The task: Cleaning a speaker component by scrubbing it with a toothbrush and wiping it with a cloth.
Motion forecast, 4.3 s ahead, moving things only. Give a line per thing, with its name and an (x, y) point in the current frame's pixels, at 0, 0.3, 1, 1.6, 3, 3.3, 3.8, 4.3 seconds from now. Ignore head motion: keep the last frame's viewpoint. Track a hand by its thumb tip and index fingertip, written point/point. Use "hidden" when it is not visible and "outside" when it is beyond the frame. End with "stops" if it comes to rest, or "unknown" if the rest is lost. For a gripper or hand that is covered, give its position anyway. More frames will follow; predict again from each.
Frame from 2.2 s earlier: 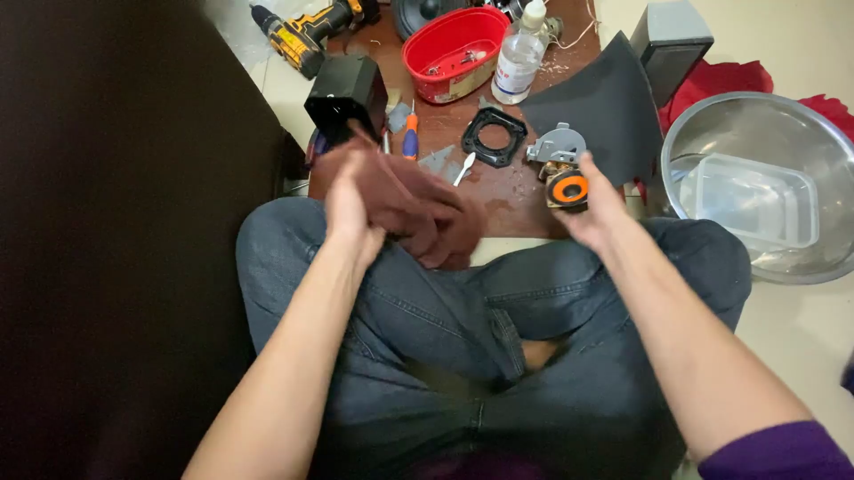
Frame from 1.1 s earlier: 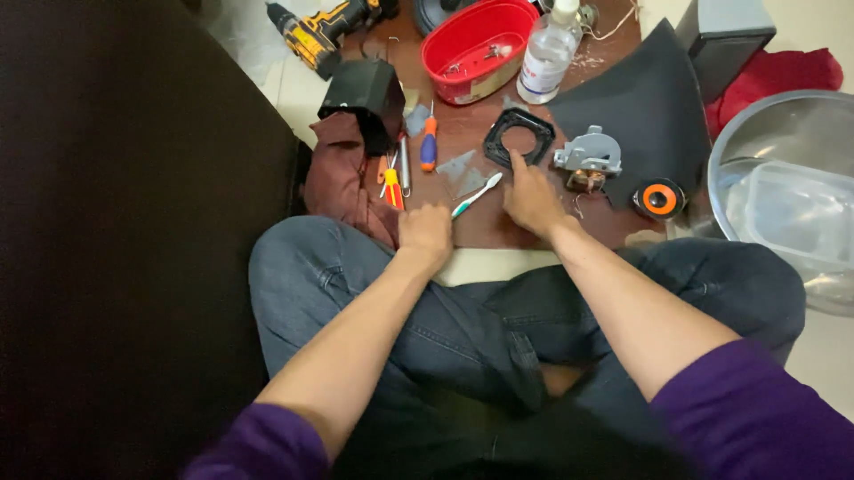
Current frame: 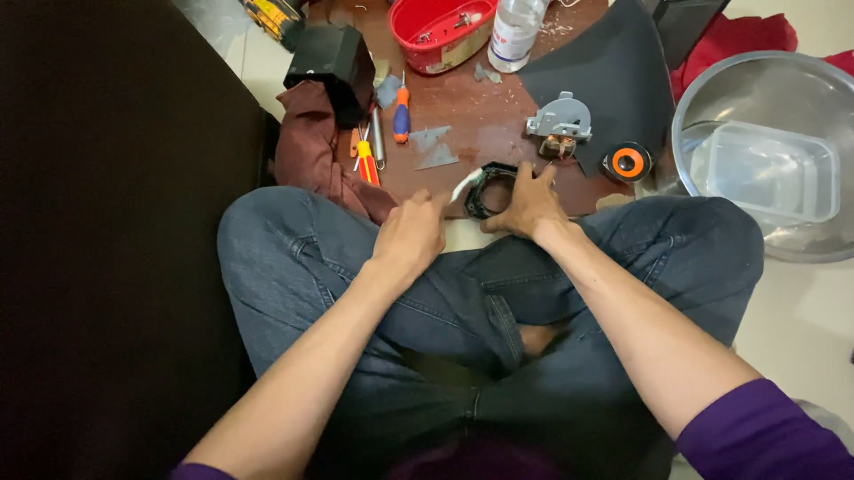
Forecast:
white and green toothbrush: (454, 195) (469, 196) (466, 212) (468, 202) (459, 219) (456, 219) (437, 194) (442, 201)
left hand: (434, 220)/(444, 206) (452, 225)/(462, 204) (458, 236)/(458, 229) (462, 225)/(468, 217) (446, 239)/(451, 230) (446, 227)/(456, 227) (415, 206)/(430, 200) (414, 213)/(412, 210)
right hand: (488, 228)/(524, 178) (488, 226)/(521, 172) (491, 221)/(526, 165) (489, 228)/(521, 167) (490, 232)/(519, 163) (496, 210)/(546, 145) (499, 196)/(521, 147) (510, 185)/(523, 138)

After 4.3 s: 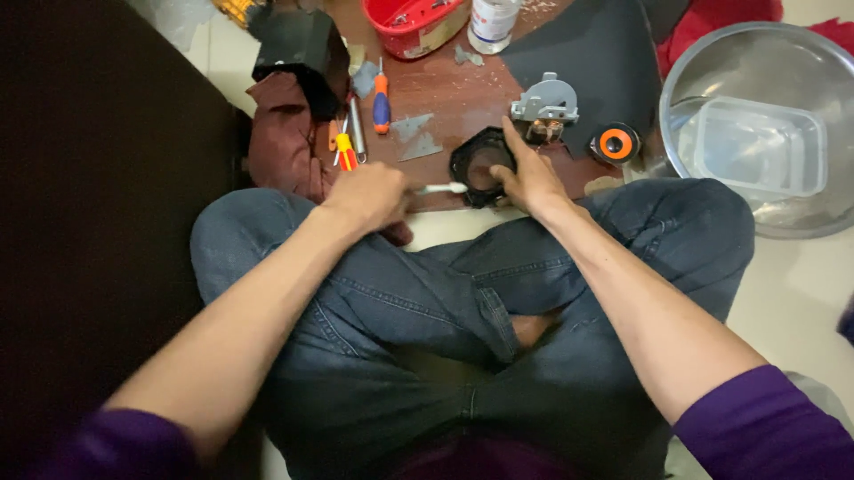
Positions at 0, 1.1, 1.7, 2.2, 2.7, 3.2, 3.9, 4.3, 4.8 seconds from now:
white and green toothbrush: (422, 189) (421, 189) (439, 189) (446, 187) (435, 201) (434, 188) (448, 199) (445, 187) (446, 189)
black square speaker frame with round hole: (484, 167) (484, 168) (482, 185) (476, 194) (476, 191) (476, 181) (479, 164) (477, 164) (457, 159)
left hand: (394, 203)/(392, 200) (397, 201)/(397, 205) (419, 202)/(436, 197) (426, 207)/(439, 203) (414, 223)/(416, 225) (420, 215)/(427, 214) (447, 213)/(443, 207) (446, 214)/(447, 189) (443, 219)/(445, 191)
right hand: (492, 169)/(503, 119) (494, 172)/(501, 123) (483, 180)/(482, 151) (488, 174)/(484, 154) (491, 174)/(483, 154) (480, 206)/(492, 155) (483, 199)/(479, 178) (492, 198)/(477, 178) (471, 193)/(471, 142)

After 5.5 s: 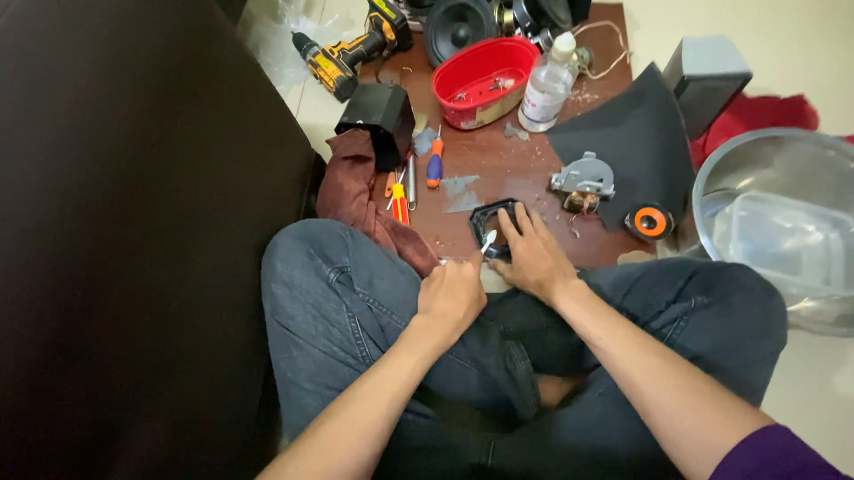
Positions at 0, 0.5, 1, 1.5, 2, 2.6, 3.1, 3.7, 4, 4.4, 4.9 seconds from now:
white and green toothbrush: (482, 251) (485, 246) (481, 248) (487, 268) (483, 248) (482, 260) (491, 245) (487, 246) (485, 249) (485, 244) (481, 260)
black square speaker frame with round hole: (498, 228) (502, 228) (500, 238) (503, 232) (508, 243) (509, 244) (513, 238) stops
left hand: (471, 278)/(475, 266) (472, 278)/(474, 270) (471, 274)/(473, 260) (484, 292)/(479, 280) (479, 278)/(474, 266) (476, 291)/(472, 267) (486, 274)/(484, 255) (486, 263)/(481, 256) (486, 266)/(481, 253) (484, 265)/(479, 252) (482, 273)/(480, 270)
right hand: (493, 266)/(505, 212) (499, 266)/(507, 237) (502, 273)/(513, 226) (501, 266)/(519, 224) (498, 273)/(526, 230) (499, 271)/(525, 231) (506, 265)/(528, 225) stops

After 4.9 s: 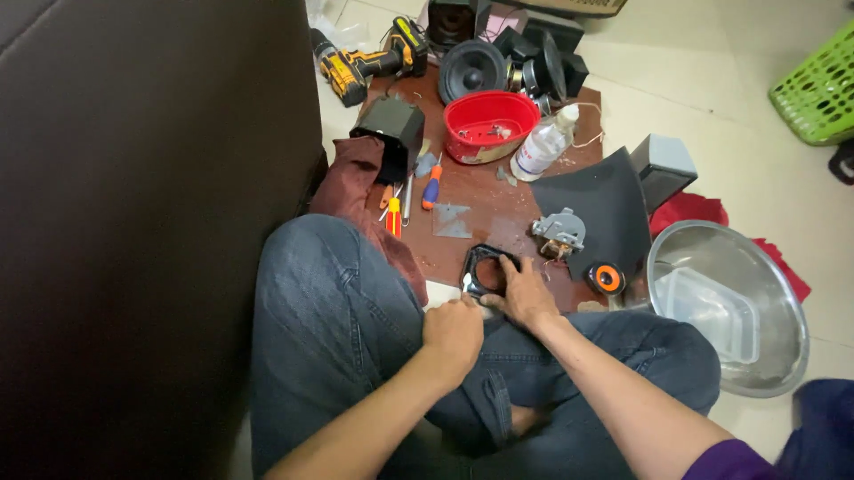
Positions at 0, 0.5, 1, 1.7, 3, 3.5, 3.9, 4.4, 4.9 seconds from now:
white and green toothbrush: (463, 293) (462, 286) (470, 278) (481, 274) (487, 279) (473, 280) (477, 288) (466, 281) (470, 268)
left hand: (463, 305)/(461, 303) (458, 306)/(457, 290) (459, 305)/(456, 299) (467, 301)/(477, 278) (473, 300)/(478, 282) (463, 304)/(466, 290) (466, 316)/(468, 295) (461, 308)/(459, 289) (459, 299)/(460, 274)
right hand: (484, 300)/(504, 260) (485, 303)/(500, 262) (488, 300)/(504, 262) (486, 305)/(501, 266) (499, 297)/(497, 277) (489, 300)/(491, 276) (489, 289)/(507, 254) stops

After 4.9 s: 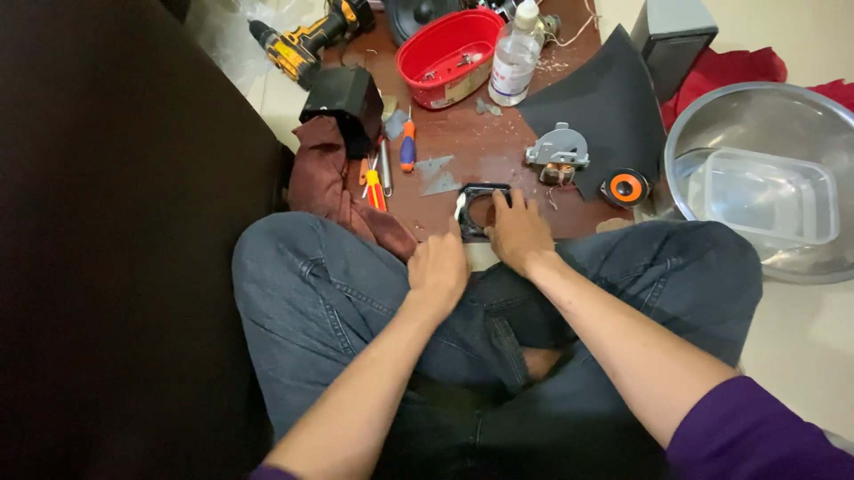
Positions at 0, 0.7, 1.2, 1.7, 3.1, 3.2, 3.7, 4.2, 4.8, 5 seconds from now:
white and green toothbrush: (455, 219) (456, 228) (448, 227) (447, 226) (468, 237) (445, 242) (451, 249) (430, 253) stops
black square speaker frame with round hole: (484, 212) (487, 213) (474, 238) (498, 222) (490, 234) (486, 235) (479, 246) stops
left hand: (449, 255)/(448, 227) (450, 251)/(457, 235) (445, 248)/(450, 222) (443, 248)/(448, 224) (457, 270)/(475, 241) (436, 267)/(447, 241) (439, 274)/(453, 250) (418, 276)/(434, 260) (421, 281)/(434, 261) (415, 275)/(432, 263)
right hand: (489, 231)/(500, 196) (492, 214)/(516, 184) (500, 211)/(511, 208) (505, 216)/(518, 197) (524, 198)/(496, 209) (526, 194)/(489, 207) (506, 201)/(478, 215) (496, 203)/(477, 214) (495, 205)/(468, 213) (496, 207)/(470, 212)

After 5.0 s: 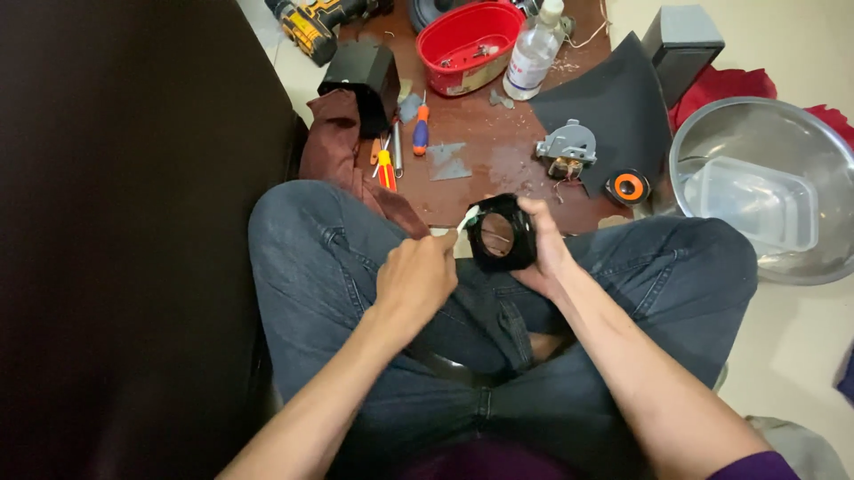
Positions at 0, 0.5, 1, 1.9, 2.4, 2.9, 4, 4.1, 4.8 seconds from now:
white and green toothbrush: (455, 233) (479, 226) (472, 216) (456, 201) (442, 198) (439, 199) (441, 198) (445, 199) (457, 202)
left hand: (442, 253)/(457, 244) (463, 250)/(479, 231) (474, 226)/(472, 214) (480, 202)/(464, 205) (468, 199)/(456, 203) (464, 202)/(451, 206) (461, 199)/(454, 206) (468, 198)/(458, 206) (474, 200)/(460, 216)
right hand: (523, 193)/(495, 198) (526, 188)/(503, 200) (535, 185)/(505, 198) (545, 185)/(496, 197) stops

